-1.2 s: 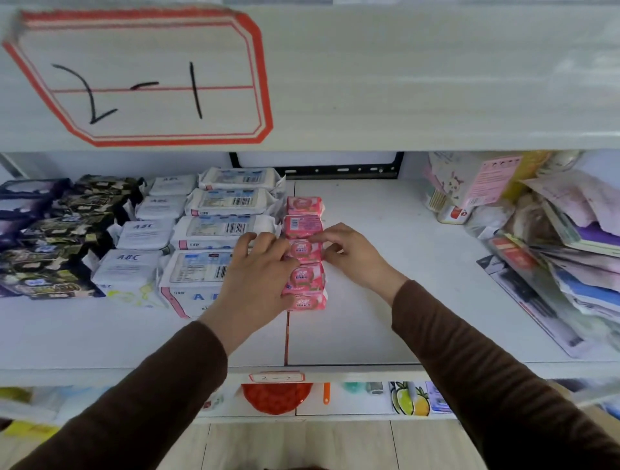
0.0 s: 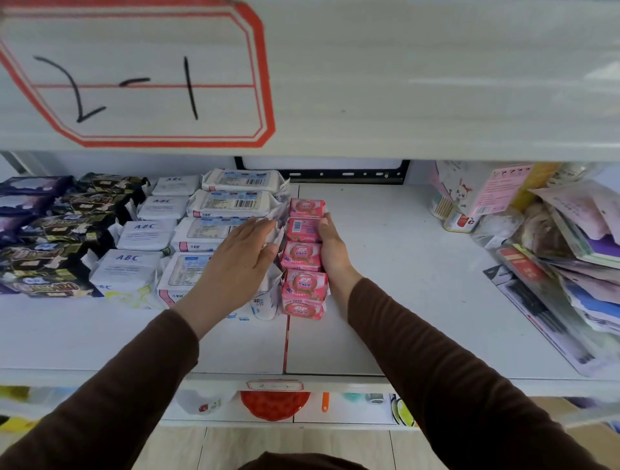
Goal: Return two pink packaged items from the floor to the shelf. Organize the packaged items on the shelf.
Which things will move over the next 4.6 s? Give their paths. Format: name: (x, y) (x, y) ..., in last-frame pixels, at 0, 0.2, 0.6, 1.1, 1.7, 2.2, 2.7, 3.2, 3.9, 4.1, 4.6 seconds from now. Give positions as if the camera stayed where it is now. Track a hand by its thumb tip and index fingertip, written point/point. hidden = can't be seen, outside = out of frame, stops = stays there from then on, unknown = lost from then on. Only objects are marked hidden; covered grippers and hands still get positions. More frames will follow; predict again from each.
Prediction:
small pink packet: (305, 291) (304, 292) (301, 290) (289, 293) stops
left hand: (272, 243)/(272, 219) (270, 242)/(271, 218) (271, 245)/(271, 221) (233, 246)/(238, 216) (171, 268)/(173, 223) (169, 252)/(175, 210) (198, 191)/(204, 166) (199, 185)/(198, 196) (148, 182)/(164, 172) (159, 173)/(175, 162) (171, 182)/(194, 178)
right hand: (316, 221)/(313, 221) (338, 227)/(309, 238) (320, 229)/(311, 237) (322, 226)/(341, 224) (241, 221)/(254, 219) (233, 213)/(252, 209) (256, 183)/(271, 170) (261, 191)/(263, 201) (96, 251)/(152, 223) (72, 285)/(134, 232) (97, 287)/(138, 231)

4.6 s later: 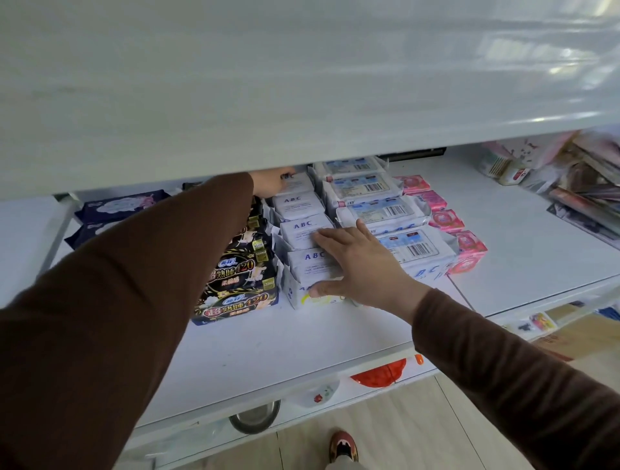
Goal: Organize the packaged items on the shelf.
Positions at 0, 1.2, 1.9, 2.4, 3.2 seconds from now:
left hand: (277, 180)/(291, 173) (67, 220)/(62, 211) (63, 212)/(83, 226) (86, 206)/(94, 210) (32, 290)/(81, 283)
right hand: (309, 289)/(314, 228) (206, 258)/(220, 213) (223, 250)/(233, 216) (242, 243)/(255, 213) (215, 289)/(230, 249)

